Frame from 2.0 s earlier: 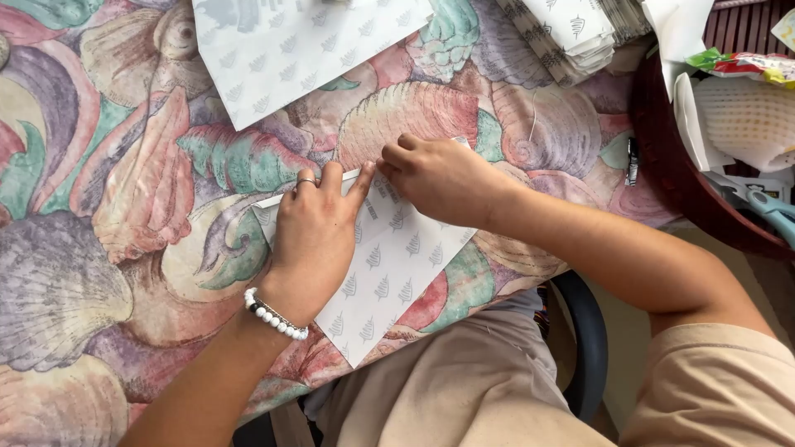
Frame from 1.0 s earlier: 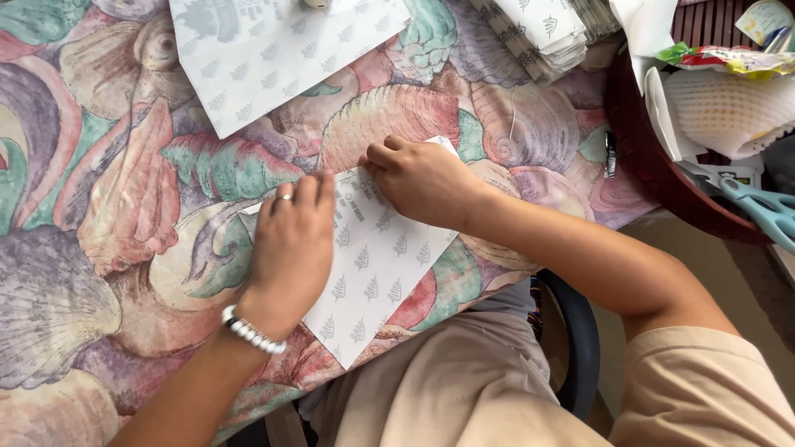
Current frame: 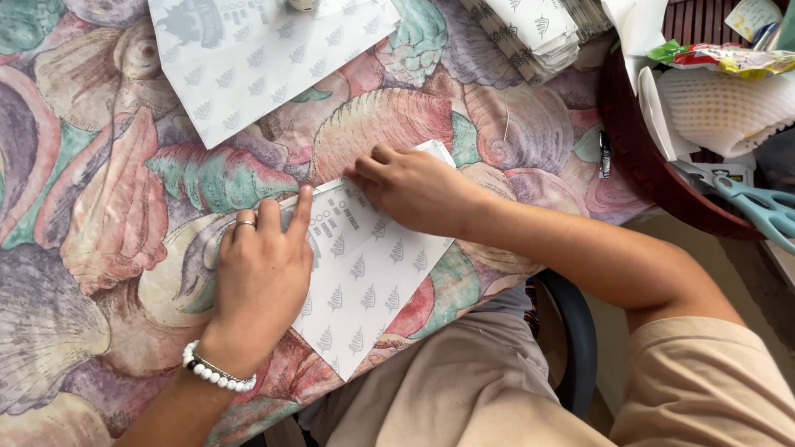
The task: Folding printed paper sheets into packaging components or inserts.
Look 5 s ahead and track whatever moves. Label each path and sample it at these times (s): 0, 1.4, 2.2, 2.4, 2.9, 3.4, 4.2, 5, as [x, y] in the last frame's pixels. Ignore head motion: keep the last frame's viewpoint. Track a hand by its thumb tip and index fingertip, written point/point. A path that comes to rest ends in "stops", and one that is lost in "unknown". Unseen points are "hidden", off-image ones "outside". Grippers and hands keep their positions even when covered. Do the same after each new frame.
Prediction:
leaf-printed paper sheet: [354, 255] [357, 251] [359, 249] [358, 249] [354, 258] [355, 253] [351, 251] [372, 246]
left hand: [302, 240]/[303, 192] [304, 238]/[308, 195] [301, 238]/[309, 193] [295, 241]/[305, 197] [305, 240]/[314, 185] [283, 246]/[293, 203] [295, 237]/[301, 203] [354, 189]/[351, 169]
right hand: [375, 188]/[358, 178] [423, 164]/[421, 166] [437, 161]/[429, 162] [432, 162]/[428, 162] [353, 191]/[349, 189] [433, 166]/[424, 164] [444, 152]/[425, 158] [494, 152]/[462, 131]

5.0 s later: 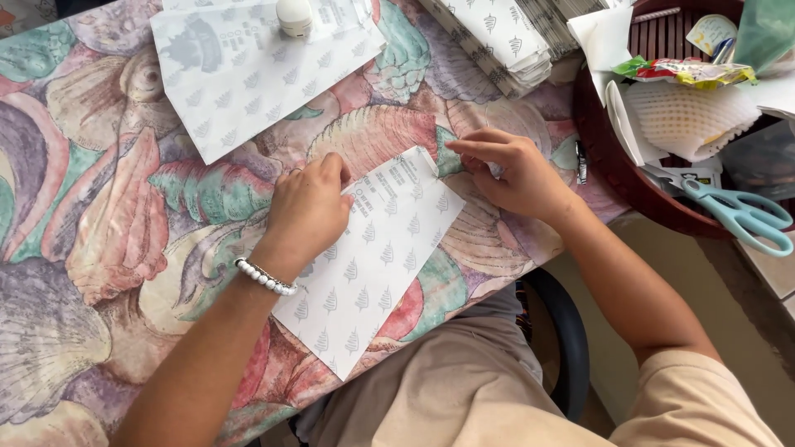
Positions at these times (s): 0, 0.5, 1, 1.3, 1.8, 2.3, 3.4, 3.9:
leaf-printed paper sheet: [366, 255] [376, 123] [289, 136] [268, 124] [377, 211] [357, 194] [384, 230] [381, 226]
left hand: [349, 200]/[345, 182] [287, 132]/[282, 141] [242, 163]/[242, 159] [90, 241]/[149, 160] [262, 218]/[272, 192] [263, 222]/[271, 209] [289, 286]/[301, 278] [285, 287]/[300, 281]
right hand: [478, 163]/[446, 144] [421, 152]/[414, 99] [363, 160]/[364, 129] [380, 123]/[376, 31] [376, 176]/[339, 163] [332, 279]/[317, 259] [337, 313]/[324, 302] [372, 273]/[360, 264]

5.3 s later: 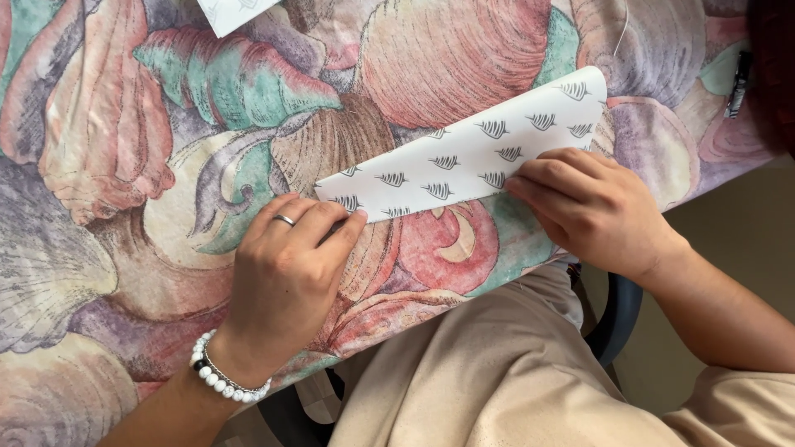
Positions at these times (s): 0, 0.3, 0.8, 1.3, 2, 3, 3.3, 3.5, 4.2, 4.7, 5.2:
leaf-printed paper sheet: [478, 155] [467, 147] [458, 133] [464, 133] [464, 122] [449, 134] [465, 128] [478, 117] [484, 106] [483, 108] [450, 112]
left hand: [348, 225]/[361, 215] [340, 225]/[358, 216] [335, 217]/[351, 207] [341, 226]/[364, 212] [341, 221]/[357, 217] [329, 223]/[389, 198] [349, 224]/[387, 197] [337, 227]/[387, 197] [375, 210]/[390, 203] [390, 204]/[392, 190] [382, 199]/[386, 185]
right hand: [525, 188]/[509, 180] [517, 175]/[507, 166] [508, 161]/[502, 154] [443, 200]/[442, 191] [429, 180]/[365, 160] [494, 169]/[475, 161] [524, 156]/[520, 148] [523, 164]/[523, 150] [522, 158]/[519, 149] [527, 166]/[519, 154] [411, 142]/[394, 122]

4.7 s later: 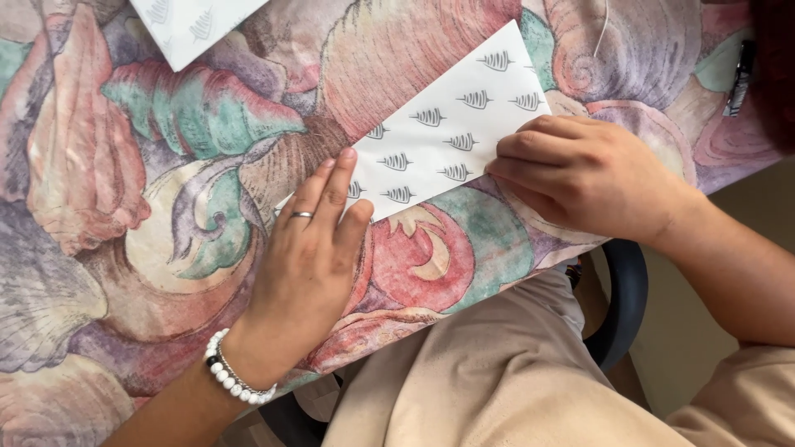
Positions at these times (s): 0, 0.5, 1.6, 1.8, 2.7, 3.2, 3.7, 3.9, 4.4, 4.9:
leaf-printed paper sheet: [432, 137] [401, 137] [419, 146] [404, 152] [469, 33] outside outside stops
leaf-printed paper sheets with logo: [193, 25] [193, 25] [193, 25] [193, 25] [193, 25] [193, 25] [193, 25] outside outside outside
left hand: [360, 225]/[362, 211] [353, 220]/[357, 205] [310, 246]/[349, 206] [301, 251]/[346, 206] [427, 40]/[417, 50] outside outside outside [207, 33]/outside [214, 26]/outside
right hand: [498, 182]/[491, 169] [376, 163]/[363, 139] [442, 189]/[413, 154] [383, 182]/[369, 133] [617, 21]/outside outside unknown

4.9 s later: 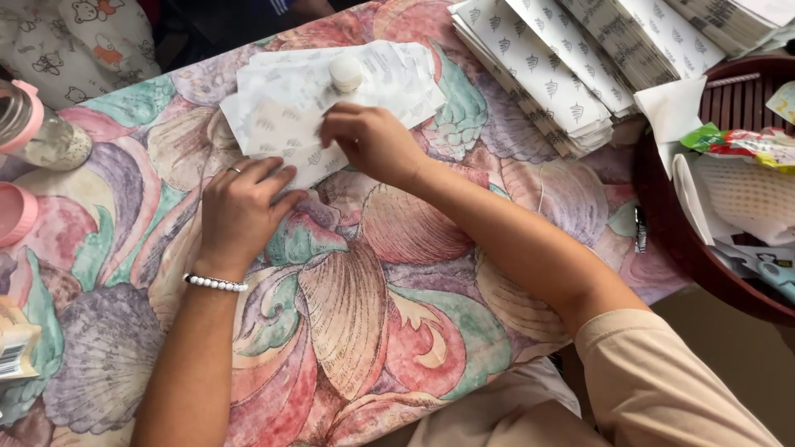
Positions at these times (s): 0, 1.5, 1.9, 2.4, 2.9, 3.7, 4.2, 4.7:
leaf-printed paper sheets with logo: [311, 112] [314, 115] [286, 213] [249, 218] [279, 226] [307, 204] [300, 199] [294, 200]
small white jar: [345, 75] [345, 75] [307, 149] [334, 124] [359, 101] [359, 101] [359, 101] hidden
left hand: [305, 191]/[294, 173] [219, 153]/[209, 138] [223, 181]/[225, 155] [171, 208]/[164, 198] [192, 255]/[185, 218] [219, 229]/[206, 233] [207, 237]/[191, 224] [199, 250]/[190, 244]
right hand: [332, 136]/[325, 142] [305, 151]/[304, 153] [279, 242]/[239, 187] [324, 87]/[318, 51] [362, 197]/[349, 125] [416, 180]/[428, 102] [408, 192]/[402, 134] [405, 188]/[436, 102]

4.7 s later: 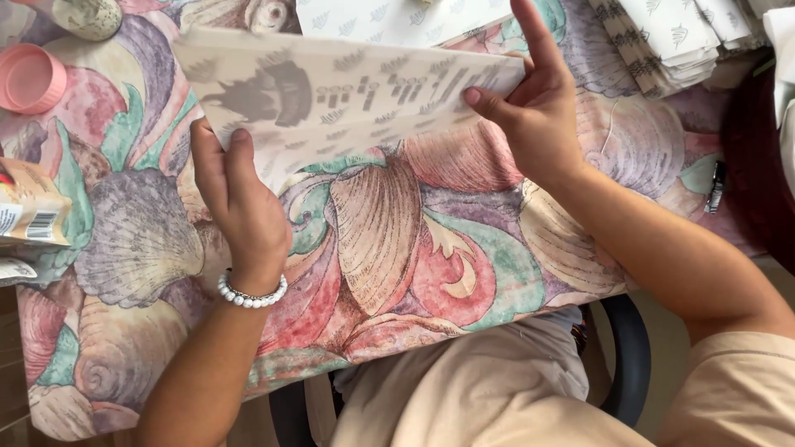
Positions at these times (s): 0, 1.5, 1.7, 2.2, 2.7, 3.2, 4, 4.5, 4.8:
leaf-printed paper sheets with logo: [342, 99] [345, 93] [344, 94] [342, 96] [341, 94] [326, 95] [328, 115] [392, 224] [402, 243]
left hand: [237, 135]/[228, 129] [249, 134]/[239, 134] [233, 128]/[234, 160] [232, 127]/[228, 109] [236, 127]/[254, 148] [238, 132]/[256, 143] [240, 136]/[252, 163] [258, 251]/[271, 247] [308, 164]/[312, 132]
right hand: [465, 103]/[520, 1] [462, 108]/[483, 42] [460, 107]/[483, 42] [462, 109]/[474, 77] [458, 50]/[474, 19] [399, 27]/[403, 33] [399, 77]/[393, 60] [415, 113]/[419, 127] [400, 160]/[413, 160]

